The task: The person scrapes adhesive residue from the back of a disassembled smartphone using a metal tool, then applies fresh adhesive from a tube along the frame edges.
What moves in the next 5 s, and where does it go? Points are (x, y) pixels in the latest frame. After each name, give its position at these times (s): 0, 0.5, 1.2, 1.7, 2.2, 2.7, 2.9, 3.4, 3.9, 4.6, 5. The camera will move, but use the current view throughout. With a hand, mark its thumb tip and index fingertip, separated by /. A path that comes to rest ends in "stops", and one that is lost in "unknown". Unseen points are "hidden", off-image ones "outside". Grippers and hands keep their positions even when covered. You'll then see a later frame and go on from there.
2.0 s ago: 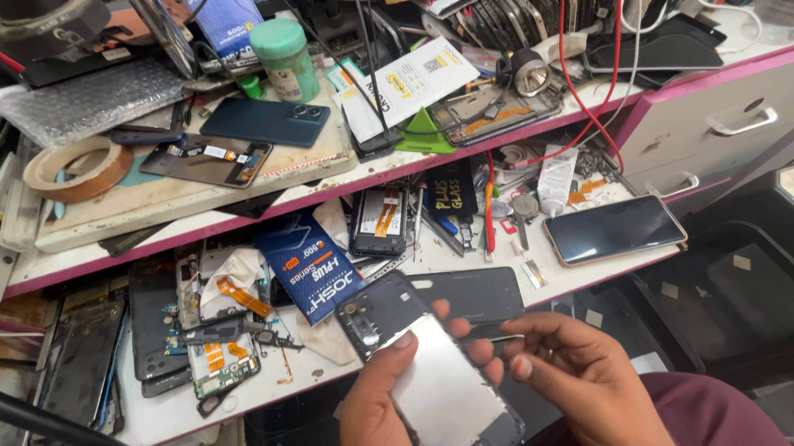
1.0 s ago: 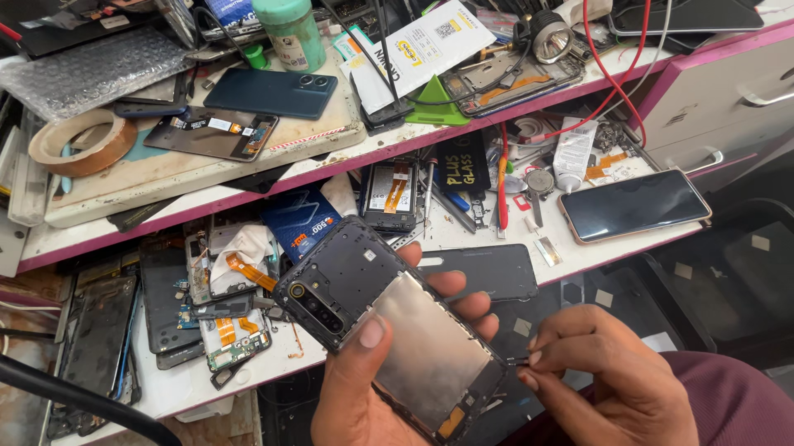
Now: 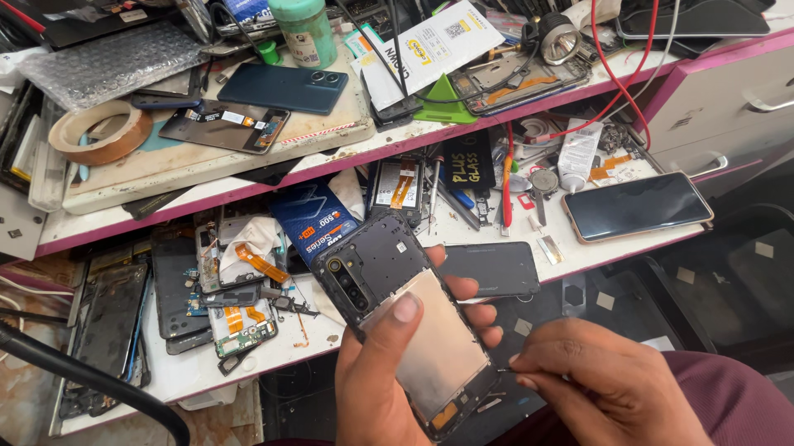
black smartphone with exposed silver back plate: (407, 325) (414, 324) (419, 319) (418, 320) (428, 321) (427, 322) (425, 320) (448, 329) (461, 330) stops
thin black metal tool: (511, 369) (552, 374) (557, 372) (527, 369) (570, 361) (522, 364) (517, 361) (552, 347) (555, 352) stops
left hand: (404, 298)/(429, 258) (393, 275)/(441, 257) (399, 275)/(444, 251) (400, 278)/(436, 251) (407, 277)/(456, 257) (411, 276)/(452, 257) (416, 277)/(450, 252) (435, 283)/(475, 263) (470, 295)/(482, 267) (443, 290)/(488, 277) (434, 286)/(484, 277)
right hand: (528, 386)/(525, 368) (526, 390)/(534, 369) (536, 393)/(542, 364) (548, 374)/(533, 369) (551, 366)/(541, 356) (538, 381)/(527, 363) (544, 373)/(523, 356) (545, 357)/(538, 342) (530, 360)/(541, 352) (554, 368)/(551, 366) (551, 376)/(544, 361)

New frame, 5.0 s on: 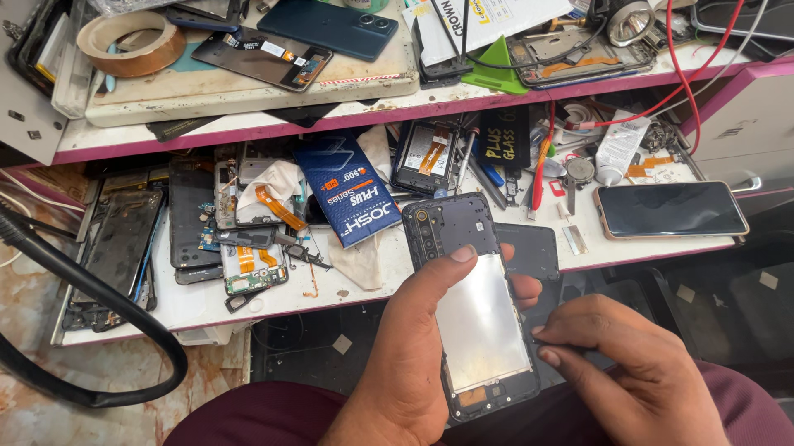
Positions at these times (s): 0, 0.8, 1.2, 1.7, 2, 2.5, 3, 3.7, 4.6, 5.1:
black smartphone with exposed silver back plate: (471, 306) (478, 307) (483, 310) (478, 310) (456, 304) (430, 286) (481, 313) (471, 308) (485, 312) (421, 282)
thin black metal tool: (561, 346) hidden hidden (564, 317) (592, 315) (569, 322) (583, 273) (547, 299) hidden hidden
left hand: (459, 254)/(507, 255) (480, 261)/(508, 251) (509, 278)/(508, 255) (479, 266)/(503, 252) (461, 254)/(484, 241) (414, 244)/(455, 221) (467, 261)/(509, 257) (461, 257)/(504, 251) (497, 277)/(517, 252) (392, 241)/(458, 219)
right hand: (554, 364)/(550, 348) (530, 351)/(534, 333) (526, 345)/(536, 343) (541, 335)/(532, 342) (571, 330)/(565, 339) (563, 339)/(539, 324) (638, 293)/(623, 276) (569, 313)/(562, 296) (545, 318)/(537, 309) (625, 297)/(610, 291)

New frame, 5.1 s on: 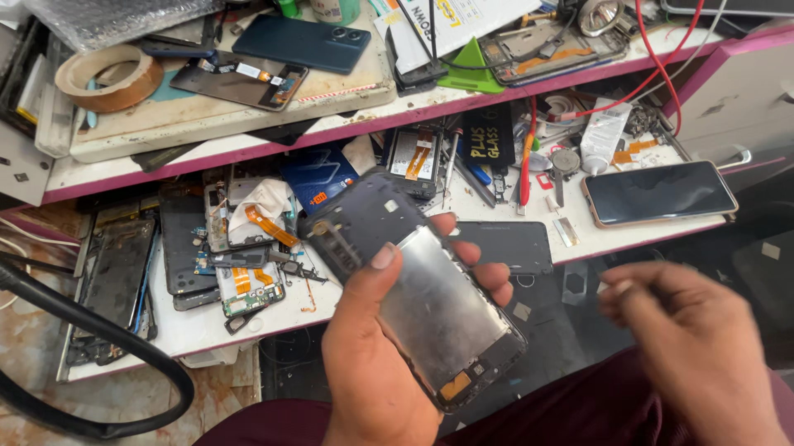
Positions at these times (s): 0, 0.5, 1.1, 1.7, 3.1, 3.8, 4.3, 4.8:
black smartphone with exposed silver back plate: (413, 290) (493, 315) (439, 284) (441, 284) (517, 305) (502, 319) stops
thin black metal tool: hidden (559, 291) (537, 317) (510, 350) (609, 297) (598, 327) (557, 312) (592, 319)
left hand: (380, 252)/(445, 223) (451, 271)/(512, 260) (386, 261)/(442, 222) (409, 265)/(437, 219) (412, 247)/(486, 225) (498, 325)/(496, 272) stops
right hand: (622, 284)/(606, 279) (572, 295)/(562, 280) (605, 287)/(598, 276) (518, 367)/(516, 348) (610, 311)/(618, 293) (562, 334)/(565, 307) (576, 325)/(558, 309) (574, 329)/(573, 314)

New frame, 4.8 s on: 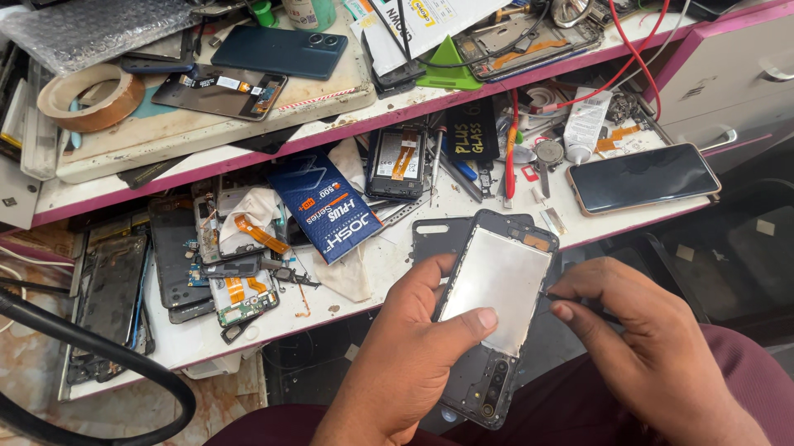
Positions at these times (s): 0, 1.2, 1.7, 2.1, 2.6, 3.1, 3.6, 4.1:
black smartphone with exposed silver back plate: (494, 315) (493, 312) (495, 313) (484, 301) (475, 295) (471, 302) (466, 304) (461, 300)
thin black metal tool: (583, 306) hidden hidden hidden (553, 323) (552, 324) (552, 329) (512, 315)
left hand: (489, 315)/(483, 267) (489, 310)/(485, 266) (490, 309)/(489, 268) (478, 302)/(478, 259) (489, 305)/(472, 251) (490, 309)/(453, 259) (505, 309)/(450, 254) (488, 291)/(449, 254)
right hand: (566, 317)/(564, 302) (615, 298)/(605, 291) (613, 299)/(600, 290) (576, 315)/(556, 287) (531, 337)/(534, 313) (530, 337)/(529, 313) (536, 339)/(530, 325) (531, 334)/(518, 312)

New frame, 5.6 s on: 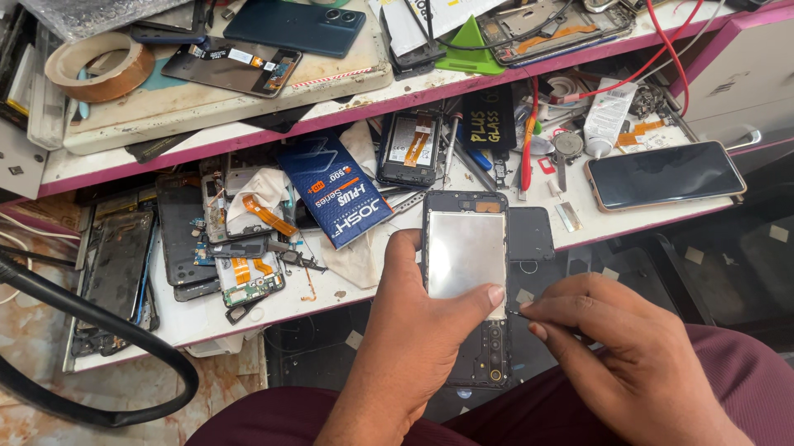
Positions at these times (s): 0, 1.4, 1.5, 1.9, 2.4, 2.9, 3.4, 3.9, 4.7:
black smartphone with exposed silver back plate: (466, 286) (473, 283) (470, 284) (471, 292) (475, 300) (475, 291) (478, 299) stops
thin black metal tool: (546, 322) (562, 318) (562, 319) (521, 315) (526, 324) (526, 314) (558, 323) (531, 322) (569, 326)
left hand: (496, 288)/(453, 244) (506, 289)/(476, 234) (501, 290)/(469, 237) (504, 293)/(475, 242) (504, 301)/(480, 242) (505, 292)/(476, 236) (520, 306)/(473, 250) (519, 311)/(472, 251) (496, 283)/(472, 241)
right hand: (539, 339)/(532, 314) (536, 321)/(535, 299) (535, 324)/(534, 305) (537, 333)/(531, 321) (540, 333)/(536, 326) (540, 328)/(540, 309) (547, 334)/(545, 316) (542, 334)/(538, 322) (543, 340)/(545, 311)

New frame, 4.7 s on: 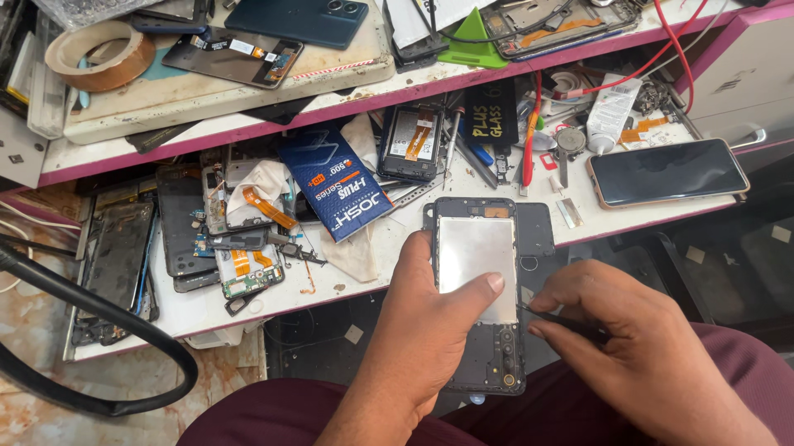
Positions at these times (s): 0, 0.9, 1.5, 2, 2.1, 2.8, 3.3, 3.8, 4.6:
black smartphone with exposed silver back plate: (479, 294) (469, 287) (479, 294) (480, 297) (481, 298) (468, 280) (489, 268) (504, 261) (454, 276)
thin black metal tool: (568, 322) (525, 319) (561, 315) (560, 317) (560, 317) (569, 297) (569, 303) (573, 310) (619, 282)
left hand: (496, 278)/(472, 236) (485, 266)/(464, 229) (501, 283)/(472, 238) (499, 285)/(472, 241) (498, 284)/(473, 240) (487, 283)/(503, 265) (512, 300)/(521, 282) (522, 302)/(509, 291) (488, 267)/(486, 277)
right hand: (542, 336)/(545, 308) (550, 330)/(533, 317) (537, 327)/(537, 303) (542, 326)/(545, 309) (544, 324)/(545, 308) (548, 304)/(535, 289) (545, 309)/(535, 289) (537, 307)/(526, 291) (598, 288)/(592, 266)

